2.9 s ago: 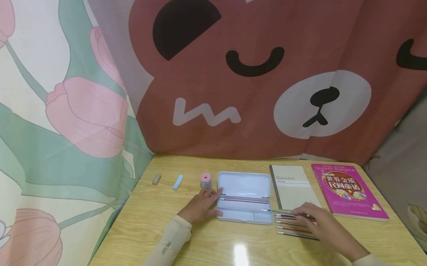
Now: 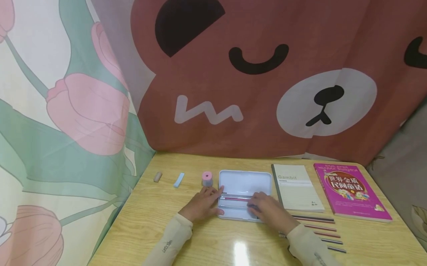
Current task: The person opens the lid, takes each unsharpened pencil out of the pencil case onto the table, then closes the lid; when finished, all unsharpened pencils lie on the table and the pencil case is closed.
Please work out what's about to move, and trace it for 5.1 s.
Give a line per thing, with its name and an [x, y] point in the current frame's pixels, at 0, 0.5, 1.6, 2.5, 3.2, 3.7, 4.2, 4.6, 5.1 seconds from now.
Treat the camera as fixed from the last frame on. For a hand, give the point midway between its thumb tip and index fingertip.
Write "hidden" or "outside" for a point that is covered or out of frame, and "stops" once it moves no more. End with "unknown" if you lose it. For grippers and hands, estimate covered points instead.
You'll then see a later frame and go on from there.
gray-green unsharpened pencil: [246, 197] [246, 197] [284, 211] [312, 249] hidden hidden hidden hidden hidden
right hand: [250, 208] [250, 210] [287, 215] [317, 255] [300, 239] [269, 213] [255, 207] [253, 207] [254, 211]

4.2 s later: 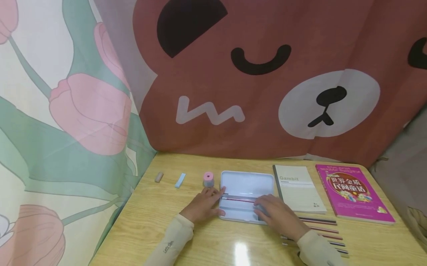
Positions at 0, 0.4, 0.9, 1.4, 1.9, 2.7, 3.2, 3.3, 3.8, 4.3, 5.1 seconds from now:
red striped unsharpened pencil: [247, 200] [248, 207] [247, 208] [247, 207] [253, 204] [308, 237] [316, 257] stops
right hand: [256, 208] [254, 208] [255, 212] [254, 211] [255, 206] [314, 243] [325, 263] [324, 263] [325, 262] [307, 238] [291, 206]

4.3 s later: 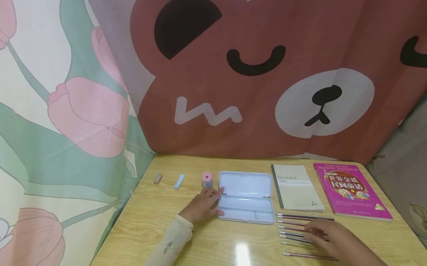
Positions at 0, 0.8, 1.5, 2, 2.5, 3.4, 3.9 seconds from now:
light blue hinged pencil case: [246, 197] [246, 197] [246, 197] [246, 198] [247, 199] [248, 206] [247, 208]
left hand: [225, 202] [225, 198] [229, 191] [230, 195] [228, 194] [238, 194] [239, 202]
right hand: [305, 237] [289, 204] [265, 188] [260, 195] [263, 188] [259, 200] [258, 209]

